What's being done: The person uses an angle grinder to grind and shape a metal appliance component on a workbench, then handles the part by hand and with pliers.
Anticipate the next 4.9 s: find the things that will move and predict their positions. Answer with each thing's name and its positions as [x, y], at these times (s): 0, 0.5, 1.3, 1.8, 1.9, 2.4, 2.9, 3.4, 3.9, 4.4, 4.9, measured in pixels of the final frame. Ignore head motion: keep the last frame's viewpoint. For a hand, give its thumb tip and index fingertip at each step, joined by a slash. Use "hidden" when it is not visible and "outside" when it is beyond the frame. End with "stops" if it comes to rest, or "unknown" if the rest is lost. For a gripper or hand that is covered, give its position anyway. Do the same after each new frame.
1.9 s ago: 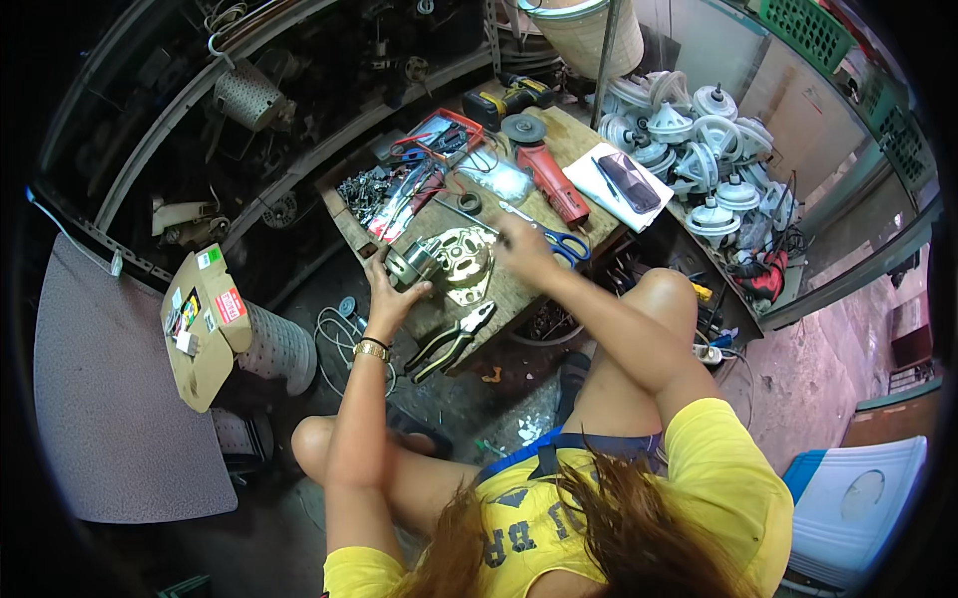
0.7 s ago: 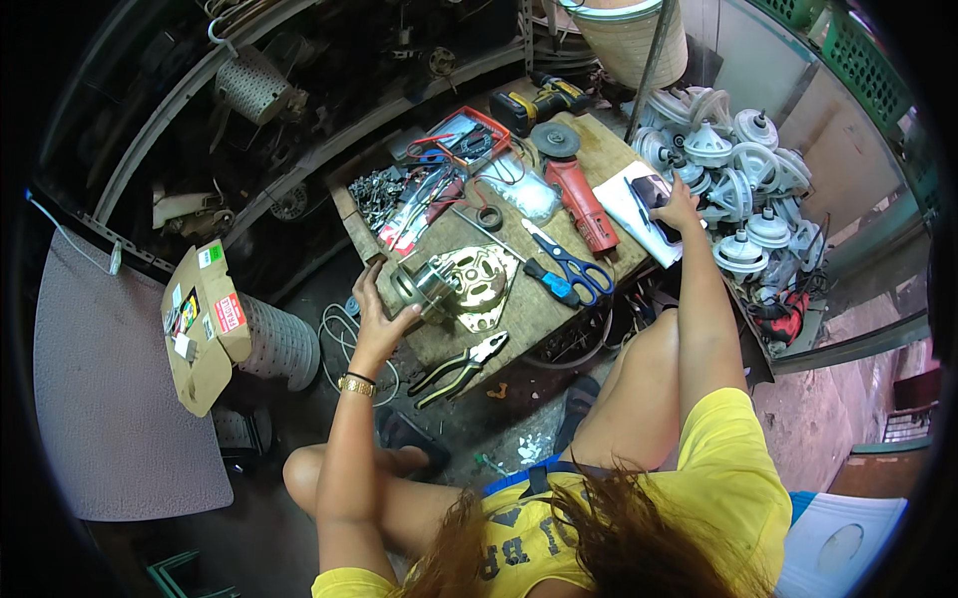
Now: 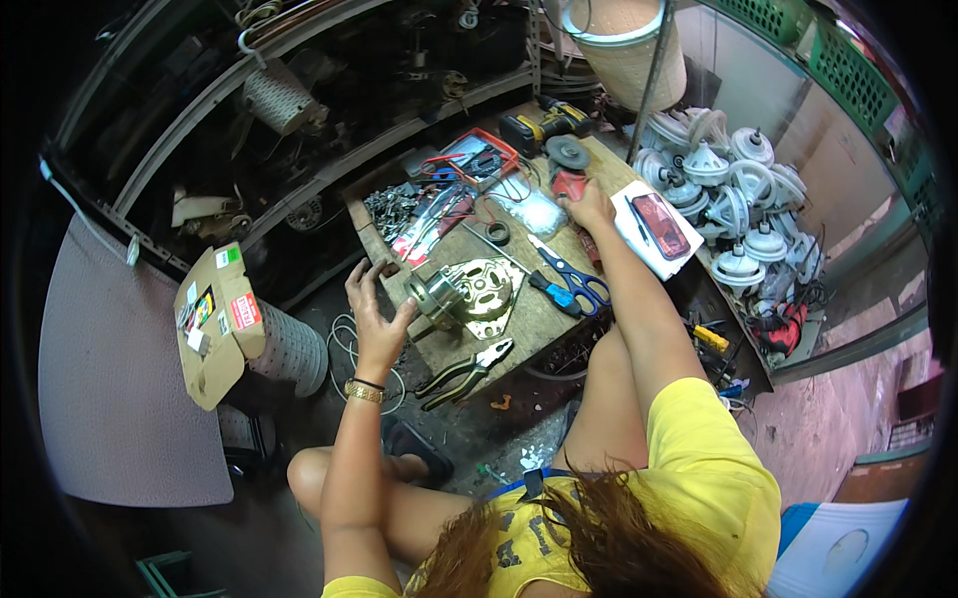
red angle grinder: [575, 188] [558, 219] [553, 240] [523, 242] [518, 246] [510, 245] [491, 254] [488, 261] stops
metal motor rotor assembly: [436, 299] [439, 295] [439, 295] [439, 295] [439, 295] [443, 289] [452, 288] stops
left hand: [413, 302]/[384, 265] [599, 287]/[572, 251] [559, 354]/[537, 341] [551, 335]/[529, 337] [551, 341]/[536, 339] [411, 268]/[406, 266] [418, 265]/[414, 267] stops
right hand: [559, 201]/[590, 187] [569, 195]/[545, 199] [538, 234]/[541, 222] [505, 250]/[514, 226] [502, 257]/[510, 231] [495, 256]/[503, 233] [482, 267]/[484, 247] [476, 274]/[476, 253] stops

